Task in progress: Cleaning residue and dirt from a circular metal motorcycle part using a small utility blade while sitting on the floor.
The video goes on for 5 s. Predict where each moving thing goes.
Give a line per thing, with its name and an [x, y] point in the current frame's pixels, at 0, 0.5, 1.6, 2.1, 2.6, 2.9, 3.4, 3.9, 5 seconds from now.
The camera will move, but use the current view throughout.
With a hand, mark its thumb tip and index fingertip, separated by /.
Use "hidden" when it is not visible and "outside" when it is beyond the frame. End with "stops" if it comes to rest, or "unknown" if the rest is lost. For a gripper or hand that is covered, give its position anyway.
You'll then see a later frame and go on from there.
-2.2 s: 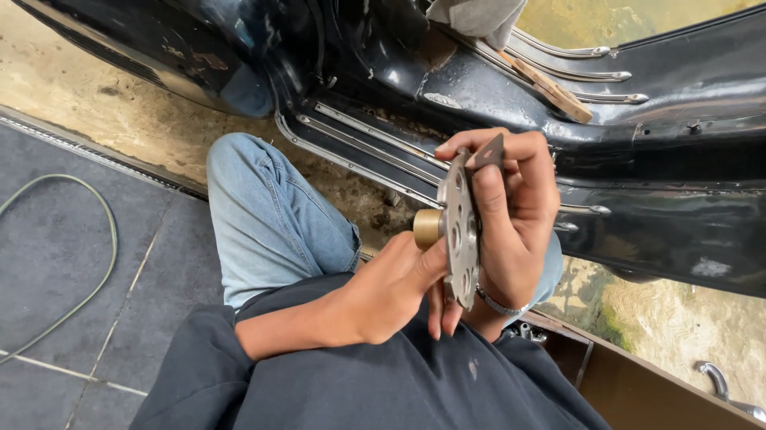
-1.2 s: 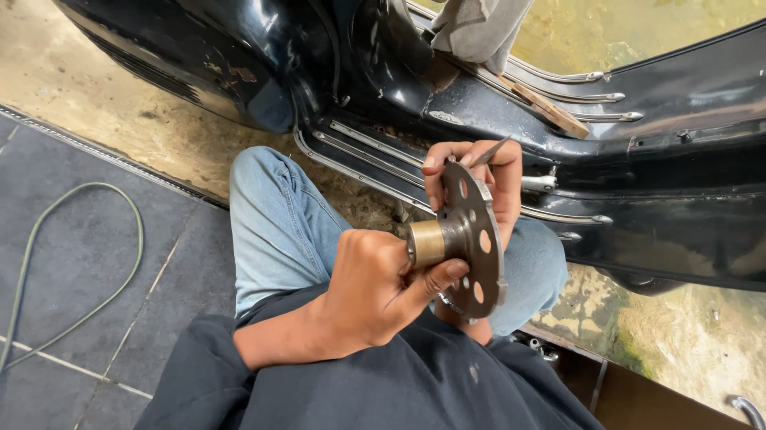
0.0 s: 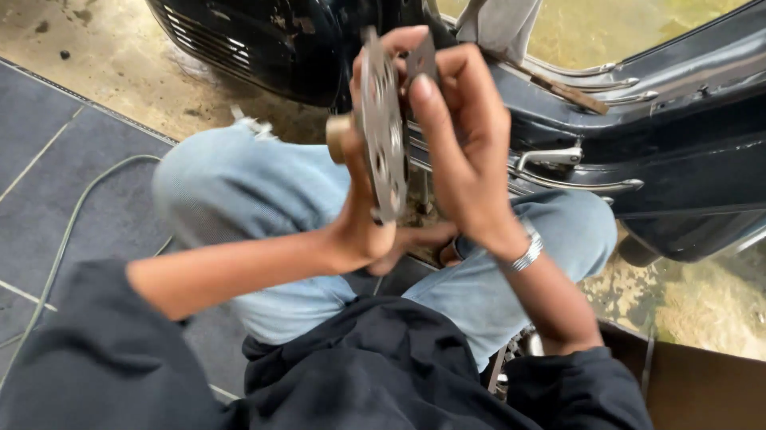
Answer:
perforated metal disc with brass hub: [381, 129] [461, 8] [510, 21] [494, 38] [486, 63] [507, 29] [508, 23] [513, 18] [538, 7]
small utility blade: [423, 62] outside outside outside [526, 0] outside outside outside outside
left hand: [448, 225]/[375, 118] [509, 56]/outside [505, 12]/[481, 23] [497, 9]/[459, 52] [482, 52]/[446, 97] [517, 25]/[485, 34] [513, 24]/[486, 31] [517, 15]/[502, 29] [522, 7]/outside
right hand: [416, 91]/[415, 86] outside outside/[533, 9] outside/[518, 12] [519, 7]/[500, 13] outside/[512, 6] outside/[511, 0] [540, 1]/[524, 2] outside

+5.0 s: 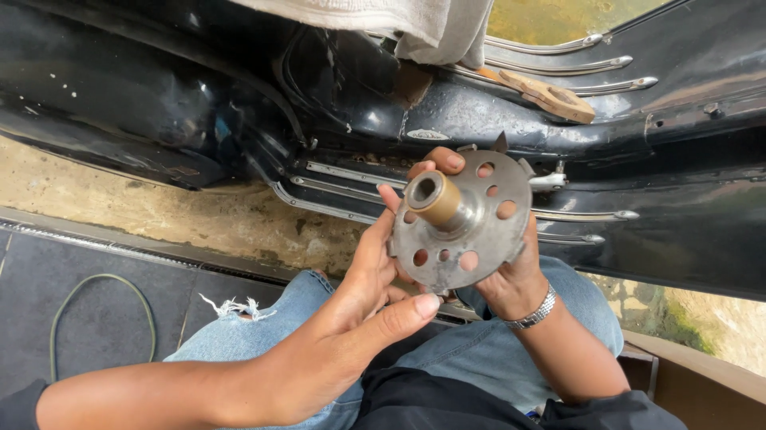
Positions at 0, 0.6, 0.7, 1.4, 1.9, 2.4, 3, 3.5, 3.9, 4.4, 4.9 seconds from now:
perforated metal disc with brass hub: [460, 217] [474, 246] [475, 252] [398, 245] [385, 244] [381, 252] [381, 264] [419, 292] [437, 342] [422, 293] [415, 290]
small utility blade: [500, 145] [530, 166] [539, 173] [492, 251] [459, 305] [471, 281] [485, 254] [468, 278] [492, 304] [451, 296] [455, 286]
left hand: [423, 303]/[423, 197] [418, 307]/[410, 195] [416, 306]/[421, 211] [316, 178]/[420, 205] [314, 243]/[366, 149] [388, 364]/[319, 157] [420, 344]/[359, 228] [436, 342]/[395, 253] [438, 362]/[403, 297] [428, 322]/[393, 265] [421, 317]/[388, 264]
right hand: [510, 191]/[467, 158] [518, 202]/[500, 180] [518, 206]/[503, 186] [447, 270]/[453, 275] [429, 304]/[441, 294] [444, 423]/[448, 400] [464, 259]/[503, 226] [466, 281]/[487, 263] [511, 334]/[523, 333] [460, 294]/[470, 298] [467, 288]/[477, 289]

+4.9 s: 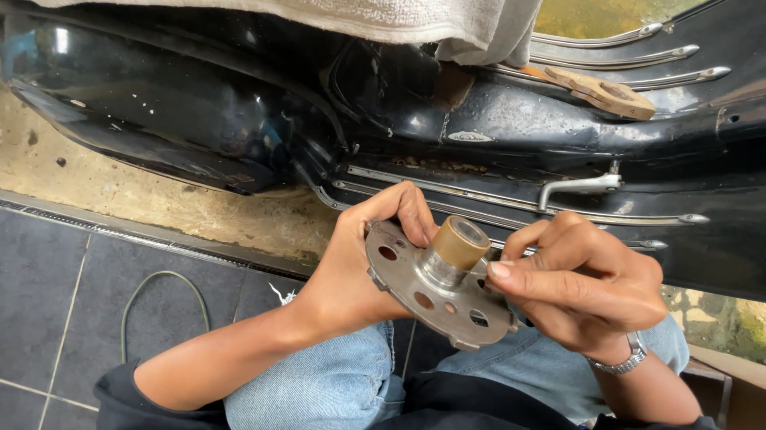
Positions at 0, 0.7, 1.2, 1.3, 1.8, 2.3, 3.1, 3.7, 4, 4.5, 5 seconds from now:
perforated metal disc with brass hub: [438, 277] [446, 292] [446, 287] [444, 283] [441, 281] [439, 277] [441, 284] [434, 279] [435, 277] stops
small utility blade: [480, 274] [483, 296] [471, 294] [477, 288] [466, 286] [457, 287] [462, 296] [453, 289] [460, 285] [467, 274] [462, 275]
left hand: [445, 305]/[409, 251] [455, 319]/[418, 259] [453, 316]/[416, 257] [455, 312]/[418, 252] [450, 306]/[415, 250] [451, 300]/[414, 249] [451, 311]/[415, 254] [447, 303]/[406, 251] stops
right hand: [493, 275]/[503, 275] [498, 297]/[508, 301] [488, 298]/[492, 302] [493, 289]/[498, 293] [481, 291]/[486, 290] [476, 290]/[483, 286] [477, 293]/[487, 295] [471, 295]/[478, 291] [477, 289]/[484, 283] [483, 278]/[492, 280] [481, 277]/[487, 282]

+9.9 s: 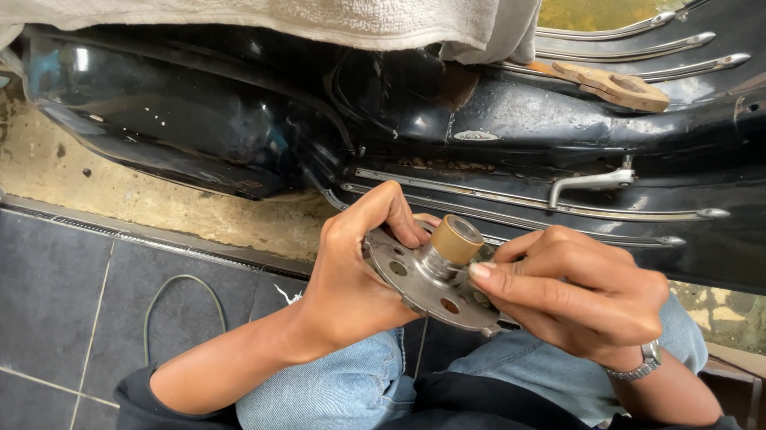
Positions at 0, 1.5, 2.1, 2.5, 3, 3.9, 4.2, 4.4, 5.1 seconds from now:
right hand: [478, 282]/[482, 274] [474, 278]/[480, 270] [472, 285]/[477, 281] [476, 287]/[482, 276] [471, 283]/[476, 274] [472, 284]/[475, 277] [470, 286]/[475, 281] [471, 284]/[476, 279] [475, 302]/[476, 284]

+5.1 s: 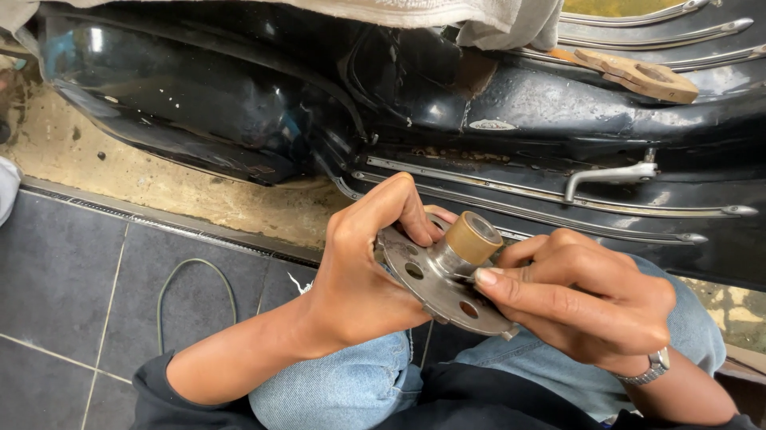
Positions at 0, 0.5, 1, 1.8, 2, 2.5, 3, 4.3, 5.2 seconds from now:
perforated metal disc with brass hub: [446, 269] [450, 266] [446, 263] [447, 261] [446, 263] [452, 266] [453, 266] [446, 269] [438, 292]
small utility blade: [464, 278] [479, 266] [469, 268] [468, 255] [463, 267] [476, 260] [473, 265] [454, 272] [495, 253]
left hand: [469, 290]/[412, 249] [473, 284]/[415, 245] [468, 276]/[414, 244] [458, 262]/[415, 238] [461, 268]/[415, 243] [470, 272]/[421, 244] [465, 278]/[423, 245] [453, 276]/[417, 251] [448, 313]/[406, 258]
right hand: [486, 297]/[487, 280] [493, 280]/[497, 270] [488, 284]/[488, 267] [482, 264]/[492, 259] [480, 284]/[483, 268] [493, 272]/[497, 265] [490, 285]/[494, 269] [474, 293]/[470, 274] [503, 266]/[525, 245]

